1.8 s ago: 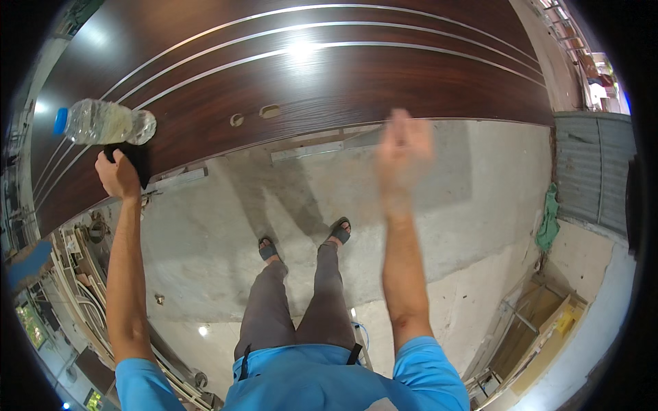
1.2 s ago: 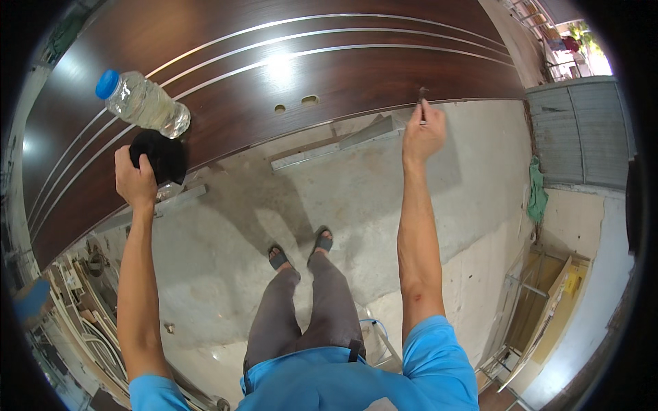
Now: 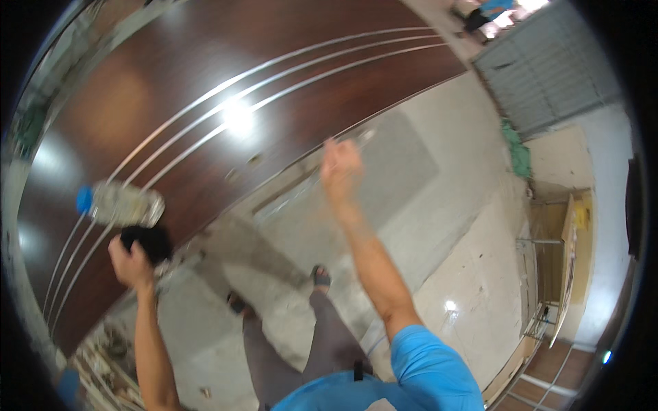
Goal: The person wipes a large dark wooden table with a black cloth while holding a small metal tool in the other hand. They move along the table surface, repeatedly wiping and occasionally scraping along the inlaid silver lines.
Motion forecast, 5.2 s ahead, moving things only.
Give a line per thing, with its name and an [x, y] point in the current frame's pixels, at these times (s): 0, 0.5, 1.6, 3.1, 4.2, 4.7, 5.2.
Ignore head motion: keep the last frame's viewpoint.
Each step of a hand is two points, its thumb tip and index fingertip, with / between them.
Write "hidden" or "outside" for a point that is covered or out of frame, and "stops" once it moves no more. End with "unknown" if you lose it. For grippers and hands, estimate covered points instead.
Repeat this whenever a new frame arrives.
black cloth: [149, 242] [141, 253] [165, 230] [126, 253] stops
left hand: [132, 242]/[122, 233] [127, 260]/[116, 250] [156, 231]/[127, 202] [111, 271]/[104, 253] stops
right hand: [328, 147]/[328, 140] [300, 163]/[299, 156] [294, 167]/[292, 162] [298, 169]/[296, 158] [208, 237]/[201, 229] [226, 221]/[223, 218] [266, 191]/[265, 183]

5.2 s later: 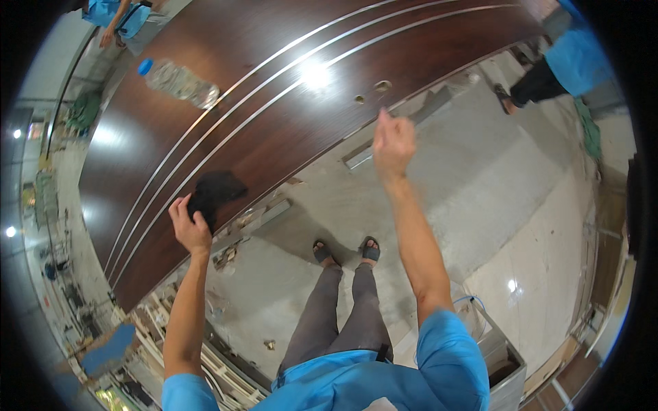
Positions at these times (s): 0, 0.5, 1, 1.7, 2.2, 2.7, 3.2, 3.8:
black cloth: [214, 194] [223, 187] [185, 216] [153, 354] [150, 213] stops
small metal scraper blade: hidden [339, 139] [301, 214] [372, 274] [362, 150] [268, 187] hidden hidden
left hand: [195, 213]/[188, 196] [200, 211]/[196, 193] [173, 224]/[170, 215] [180, 391]/[190, 409] [154, 221]/[146, 214] stops
right hand: [379, 124]/[379, 116] [346, 151]/[339, 138] [306, 225]/[306, 220] [369, 277]/[371, 270] [363, 164]/[363, 154] [284, 196]/[269, 184] [306, 184]/[302, 175] [264, 204]/[260, 194]

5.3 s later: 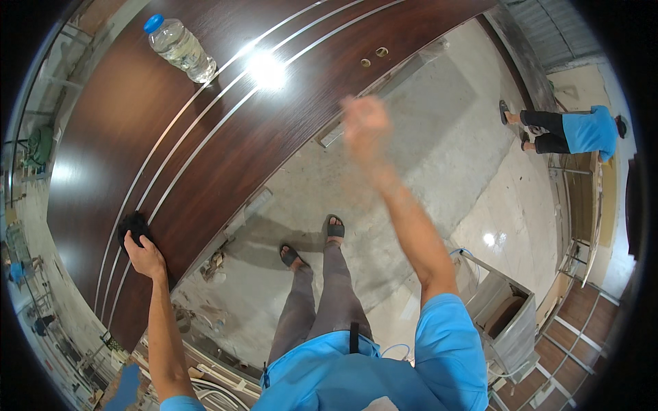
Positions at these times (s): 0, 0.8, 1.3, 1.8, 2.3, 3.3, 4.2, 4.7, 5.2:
black cloth: [134, 227] [359, 95] [387, 70] [456, 21] [460, 14] [138, 278] [131, 243] stops
small metal scraper blade: hidden [404, 228] [415, 182] [399, 212] [390, 224] [394, 67] [235, 213] [293, 152] [354, 97]
left hand: [139, 235]/[127, 231] [344, 101]/[349, 62] [360, 74]/[377, 37] [461, 13]/outside [447, 2]/[461, 3] [147, 306]/[128, 287] [137, 254]/[126, 242] stops
right hand: [349, 111]/[344, 106] [399, 233]/[403, 227] [413, 183]/[413, 180] [399, 216]/[397, 215] [389, 226]/[386, 226] [396, 71]/[393, 60] [262, 224]/[244, 213] [340, 130]/[336, 121] [376, 100]/[366, 89]

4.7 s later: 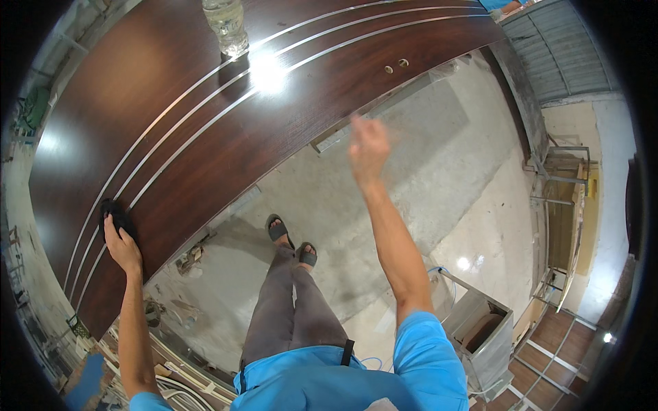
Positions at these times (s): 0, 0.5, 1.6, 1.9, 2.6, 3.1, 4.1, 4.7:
black cloth: [116, 218] [115, 218] [118, 217] [115, 216] [117, 212] [118, 209] [101, 237] [105, 228]
small metal scraper blade: [307, 141] [370, 100] [378, 97] [377, 91] [234, 195] [234, 196] [232, 197] [257, 177]
left hand: [118, 229]/[108, 215] [118, 229]/[109, 215] [120, 231]/[110, 216] [120, 230]/[110, 214] [123, 222]/[112, 208] [126, 219]/[114, 205] [106, 246]/[102, 237] [110, 238]/[101, 222]
right hand: [354, 128]/[352, 118] [390, 106]/[383, 94] [395, 104]/[386, 94] [385, 107]/[378, 95] [256, 201]/[243, 189] [244, 207]/[230, 199] [250, 209]/[234, 195] [266, 182]/[258, 170]

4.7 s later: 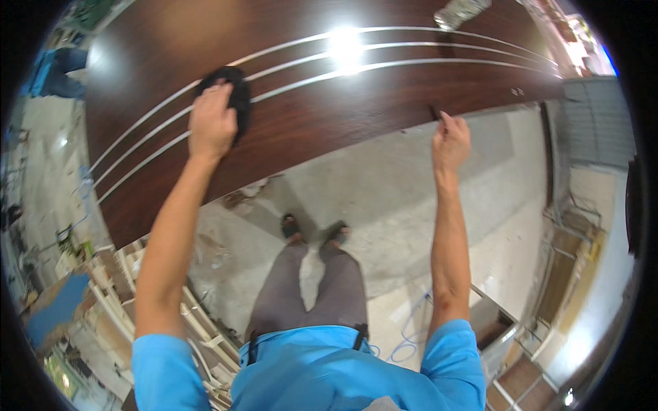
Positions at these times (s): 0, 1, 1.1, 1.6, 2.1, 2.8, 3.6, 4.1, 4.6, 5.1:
black cloth: [228, 95] [227, 100] [227, 99] [233, 94] [135, 132] [128, 137] [121, 138] [182, 104] [199, 94] [203, 89]
small metal scraper blade: [437, 115] [353, 137] [356, 136] [394, 129] [370, 134] [235, 187] [379, 140] [411, 143] [428, 114] [397, 128]
left hand: [228, 109]/[226, 85] [226, 109]/[222, 85] [226, 109]/[223, 86] [235, 106]/[229, 81] [140, 139]/[137, 117] [128, 145]/[123, 129] [119, 148]/[115, 133] [178, 121]/[179, 100] [192, 110]/[197, 85] [196, 109]/[201, 84]
right hand: [442, 122]/[443, 110] [346, 164]/[340, 151] [334, 171]/[326, 159] [396, 139]/[394, 127] [363, 149]/[362, 138] [259, 203]/[249, 190] [375, 149]/[375, 136] [405, 145]/[409, 139] [425, 123]/[430, 115] [390, 141]/[397, 128]

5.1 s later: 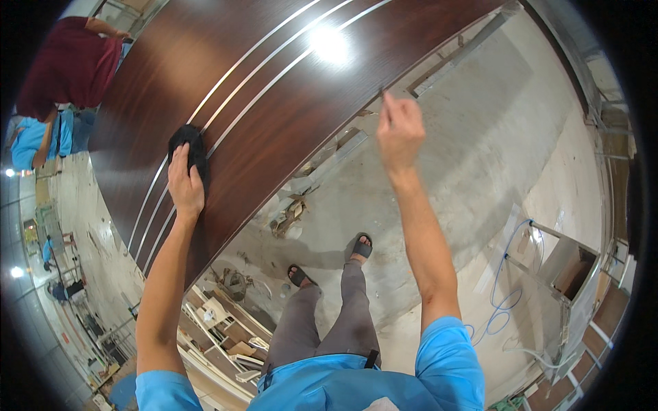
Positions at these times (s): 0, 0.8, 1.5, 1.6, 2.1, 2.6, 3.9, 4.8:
black cloth: [188, 147] [201, 146] [155, 230] [154, 229] [155, 227] [157, 227] [157, 234] [281, 337]
small metal scraper blade: [382, 95] [233, 237] [271, 191] [260, 202] [236, 226] [247, 211] [202, 269] [193, 275]
left hand: [191, 167]/[184, 144] [201, 163]/[193, 141] [158, 239]/[147, 225] [158, 238]/[148, 225] [161, 234]/[149, 223] [162, 237]/[151, 223] [149, 241]/[145, 228] [275, 335]/[279, 331]
right hand: [384, 113]/[381, 95] [261, 240]/[245, 230] [280, 207]/[264, 197] [274, 218]/[258, 209] [254, 237]/[237, 230] [258, 223]/[248, 215] [218, 283]/[206, 278] [206, 283]/[192, 279]

